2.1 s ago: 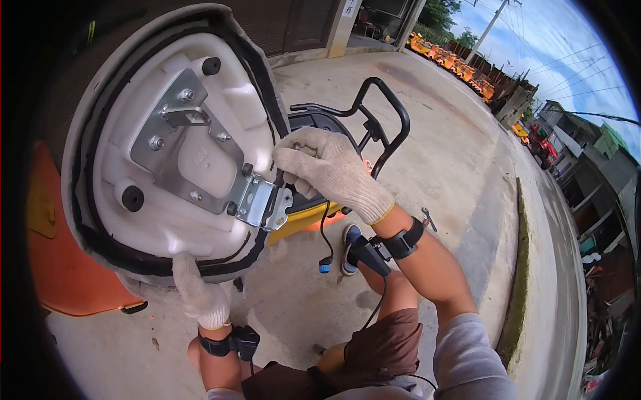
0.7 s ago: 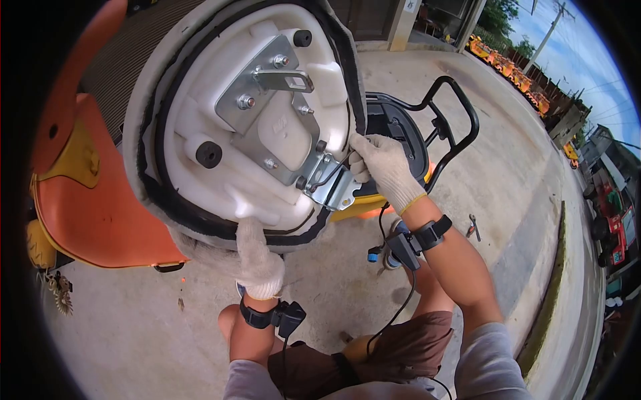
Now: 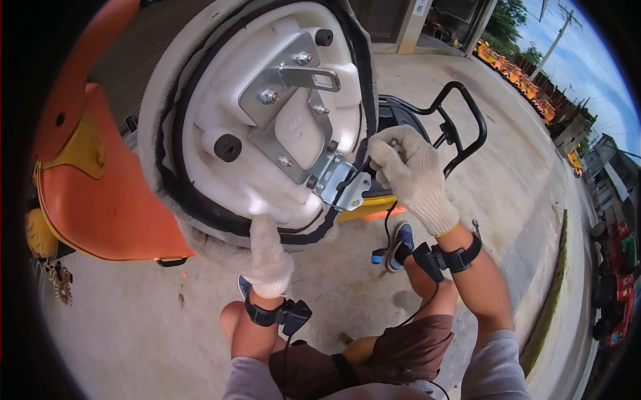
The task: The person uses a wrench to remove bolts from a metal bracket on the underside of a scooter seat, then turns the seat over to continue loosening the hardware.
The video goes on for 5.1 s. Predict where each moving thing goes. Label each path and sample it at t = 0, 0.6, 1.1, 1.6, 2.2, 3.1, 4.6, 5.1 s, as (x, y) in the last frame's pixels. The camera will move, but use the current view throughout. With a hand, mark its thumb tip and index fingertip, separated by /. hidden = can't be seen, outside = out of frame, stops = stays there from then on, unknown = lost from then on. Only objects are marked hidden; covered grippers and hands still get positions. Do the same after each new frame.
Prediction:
grey scooter seat with metal bracket: (262, 122) (260, 123) (258, 124) (254, 135) (261, 127) (259, 128) (270, 128) (249, 254)
dark L-shaped hex wrench: (357, 174) (335, 181) (330, 186) (328, 171) (342, 175) (338, 177) (351, 152) (352, 221)
left hand: (258, 214)/(185, 207) (262, 211)/(183, 193) (260, 214)/(178, 200) (233, 212)/(198, 195) (251, 223)/(223, 206) (260, 216)/(181, 204) (188, 174)/(133, 119) (171, 302)/(135, 178)
right hand: (375, 144)/(375, 147) (326, 188)/(328, 177) (325, 185)/(328, 172) (324, 152)/(330, 142) (363, 146)/(362, 167) (336, 167)/(334, 166) (357, 129)/(347, 136) (322, 168)/(318, 169)

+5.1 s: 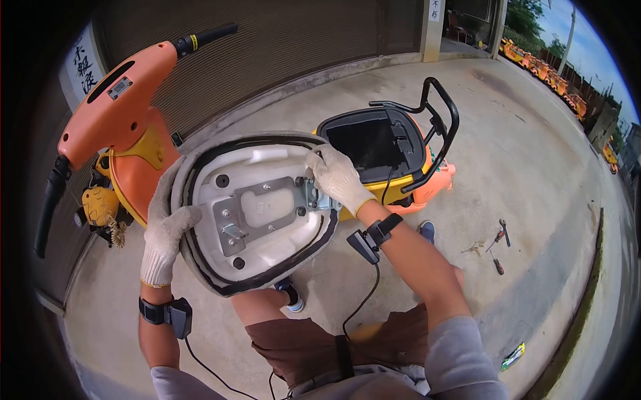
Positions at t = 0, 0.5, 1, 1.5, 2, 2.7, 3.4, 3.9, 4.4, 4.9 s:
grey scooter seat with metal bracket: (252, 210) (305, 281) (340, 272) (345, 264) (342, 261) (341, 258) (344, 257) (346, 254) (345, 254) (339, 260)
dark L-shaped hex wrench: (352, 207) (361, 249) (377, 290) (369, 287) (359, 285) (359, 284) (361, 284) (359, 285) (357, 285) (350, 288)
left hand: (196, 215)/(188, 159) (282, 260)/(270, 235) (326, 259)/(310, 251) (338, 253)/(317, 236) (333, 249)/(315, 233) (329, 248)/(315, 232) (333, 243)/(318, 229) (340, 243)/(324, 228) (343, 245)/(328, 226) (334, 259)/(320, 239)
right hand: (312, 159)/(313, 161) (354, 248)/(354, 250) (381, 289)/(381, 288) (367, 288)/(367, 290) (361, 286)/(359, 283) (364, 289)/(361, 285) (365, 293)/(361, 283) (362, 289)/(359, 288) (353, 286)/(353, 291) (353, 287)/(351, 290)

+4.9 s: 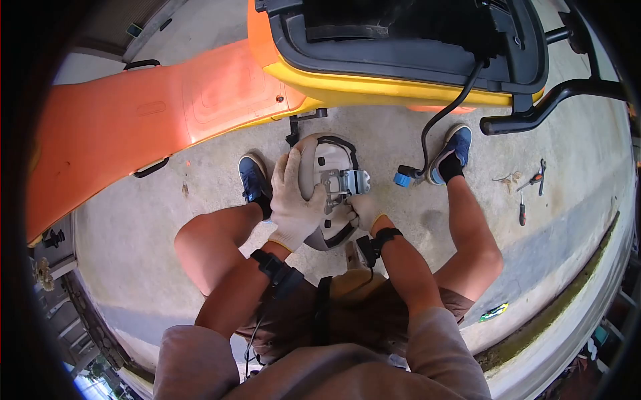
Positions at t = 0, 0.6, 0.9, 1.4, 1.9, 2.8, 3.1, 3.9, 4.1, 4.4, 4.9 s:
grey scooter seat with metal bracket: (325, 190) (327, 176) (331, 175) (326, 176) (321, 172) (316, 168) (313, 155) (319, 175) stops
dark L-shaped hex wrench: (344, 201) (363, 201) (357, 202) (358, 195) (346, 174) hidden hidden (348, 170) (355, 171) (367, 185) (363, 198)
left hand: (317, 186)/(295, 151) (311, 154)/(287, 132) (314, 148)/(289, 126) (314, 153)/(293, 126) (318, 159)/(296, 126) (317, 173)/(299, 134) (319, 167)/(300, 128) (317, 182)/(302, 138) (315, 183)/(301, 139) (316, 177)/(302, 134) (322, 174)/(306, 132)
right hand: (347, 199)/(344, 204) (367, 201)/(361, 206) (360, 198)/(354, 206) (358, 197)/(360, 197) (343, 188)/(350, 189) (342, 158)/(352, 152) (340, 151)/(356, 145) (353, 171)/(357, 178) (356, 174)/(359, 178) (368, 172)/(372, 176) (361, 200)/(365, 199)

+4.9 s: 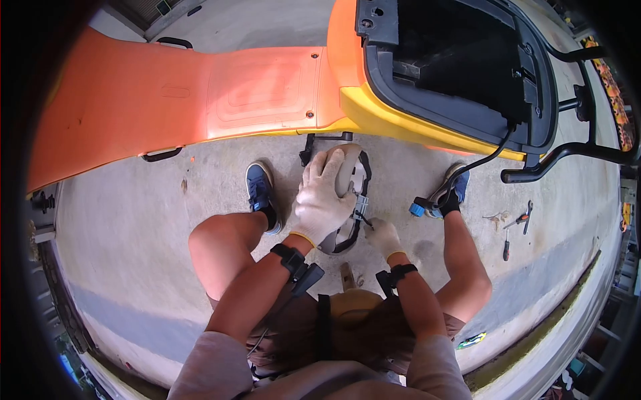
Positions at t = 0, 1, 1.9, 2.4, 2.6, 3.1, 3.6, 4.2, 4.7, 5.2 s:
grey scooter seat with metal bracket: (345, 195) (348, 200) (351, 193) (352, 192) (353, 192) (355, 187) (350, 195) stops
dark L-shaped hex wrench: (367, 222) (365, 219) (361, 197) hidden hidden hidden hidden (367, 222) (357, 226) (348, 218)
right hand: (365, 224)/(367, 223) (369, 219)/(372, 221) (360, 200)/(363, 197) (358, 191)/(363, 189) (360, 189)/(365, 187) (358, 178)/(366, 179) (365, 187)/(368, 187) (371, 228)/(372, 226) (354, 231)/(357, 230) (342, 223)/(346, 226)

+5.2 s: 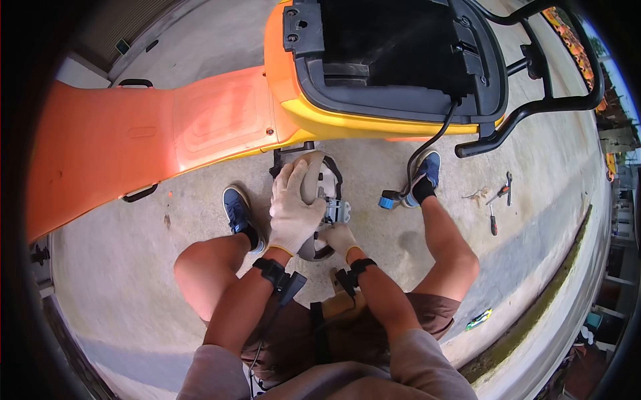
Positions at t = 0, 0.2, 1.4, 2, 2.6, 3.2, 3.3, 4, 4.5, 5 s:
grey scooter seat with metal bracket: (317, 203) (318, 203) (326, 205) (330, 207) (333, 209) (334, 208) (334, 209) (332, 207) (333, 207) (334, 203)
dark L-shaped hex wrench: (327, 224) (327, 225) (333, 230) (336, 230) (339, 230) (327, 223) (327, 223) hidden hidden hidden
left hand: (313, 199)/(300, 163) (314, 198)/(303, 161) (320, 213)/(315, 175) (325, 209)/(321, 171) (318, 202)/(313, 166) (315, 202)/(313, 165) (315, 203)/(314, 165) (315, 200)/(309, 163) (317, 201)/(313, 163) (319, 204)/(317, 165)
right hand: (321, 230)/(326, 232) (319, 234)/(325, 235) (328, 229)/(333, 229) (322, 234)/(324, 238) (338, 233)/(339, 235) (334, 223)/(336, 220) (334, 222)/(335, 222) (331, 179)/(327, 183) (343, 178)/(345, 181) (330, 203)/(332, 204)

